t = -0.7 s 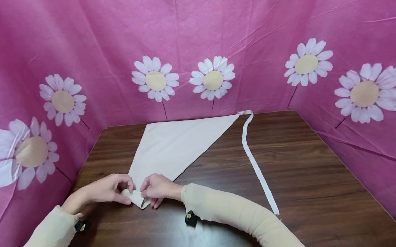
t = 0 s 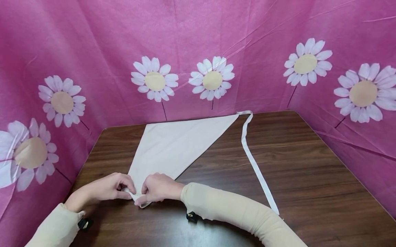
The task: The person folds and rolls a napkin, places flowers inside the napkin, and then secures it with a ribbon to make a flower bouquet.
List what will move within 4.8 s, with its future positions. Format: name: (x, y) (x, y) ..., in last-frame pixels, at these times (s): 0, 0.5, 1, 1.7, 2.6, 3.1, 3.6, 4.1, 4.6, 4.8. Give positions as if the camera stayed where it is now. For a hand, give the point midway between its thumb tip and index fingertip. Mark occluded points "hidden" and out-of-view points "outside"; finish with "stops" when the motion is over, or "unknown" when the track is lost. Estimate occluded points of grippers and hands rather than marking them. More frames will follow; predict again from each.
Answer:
left hand: (134, 199) (136, 194) (136, 197) (140, 192) (142, 194) (146, 188) (146, 181) (148, 190) (150, 186) (151, 185)
right hand: (144, 205) (144, 202) (146, 197) (146, 194) (153, 194) (154, 193) (158, 190) stops

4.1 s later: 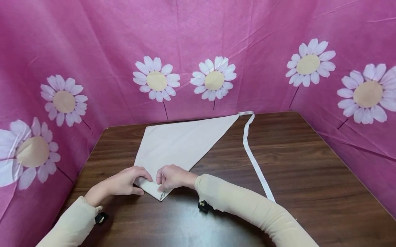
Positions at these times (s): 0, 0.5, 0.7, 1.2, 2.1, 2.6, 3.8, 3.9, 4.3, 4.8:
left hand: (149, 190) (151, 186) (152, 185) (152, 181) (152, 184) (150, 184) (151, 179) (150, 179) (149, 176) (154, 183)
right hand: (162, 190) (158, 193) (160, 192) (161, 185) (164, 186) (157, 192) (163, 183) (163, 183) (164, 183) (172, 184)

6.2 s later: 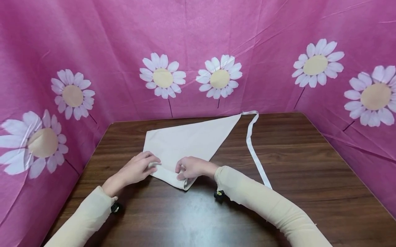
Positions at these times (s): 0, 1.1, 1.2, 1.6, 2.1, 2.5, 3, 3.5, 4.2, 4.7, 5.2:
cream cloth napkin: (184, 150) (185, 149) (185, 149) (186, 149) (187, 150) (188, 150) (188, 150) (188, 151) (191, 153) stops
left hand: (161, 169) (168, 170) (168, 169) (167, 166) (169, 167) (172, 165) (173, 175) (174, 173) (178, 177) (179, 175) (177, 169)
right hand: (181, 178) (185, 180) (185, 178) (188, 175) (190, 176) (191, 178) (194, 176) (194, 175) (192, 182) (193, 180) (197, 177)

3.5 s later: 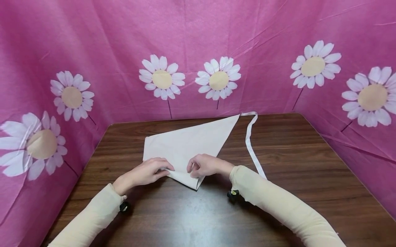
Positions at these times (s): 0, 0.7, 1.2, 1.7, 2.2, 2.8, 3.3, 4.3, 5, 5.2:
cream cloth napkin: (187, 152) (190, 154) (191, 154) (193, 155) (193, 156) (194, 155) (197, 157) (202, 159) stops
left hand: (174, 174) (178, 178) (179, 176) (177, 170) (178, 172) (188, 179) (194, 181) (185, 175) (182, 166) (200, 179)
right hand: (193, 176) (192, 183) (192, 181) (197, 178) (204, 180) (209, 183) (212, 189) (224, 183) (232, 180) (232, 180)

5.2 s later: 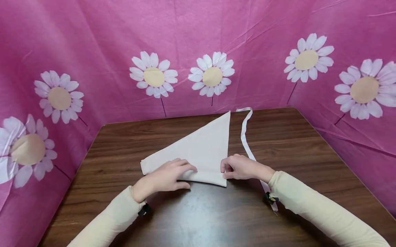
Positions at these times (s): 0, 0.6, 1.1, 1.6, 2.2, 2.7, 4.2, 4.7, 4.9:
left hand: (196, 178) (205, 174) (204, 175) (206, 176) (208, 177) (207, 171) (206, 170) (205, 165) (204, 166)
right hand: (228, 177) (222, 181) (225, 178) (226, 176) (228, 167) (230, 172) (230, 162) (228, 168) (228, 167)

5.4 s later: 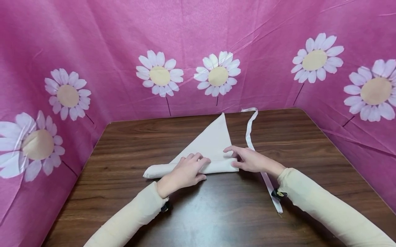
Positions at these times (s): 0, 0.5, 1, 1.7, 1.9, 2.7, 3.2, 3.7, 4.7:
left hand: (212, 171) (211, 169) (210, 168) (207, 167) (210, 174) (205, 170) (206, 170) (203, 170) (206, 165)
right hand: (233, 159) (231, 162) (232, 169) (231, 165) (231, 163) (226, 173) (226, 171) (225, 164) (230, 165)

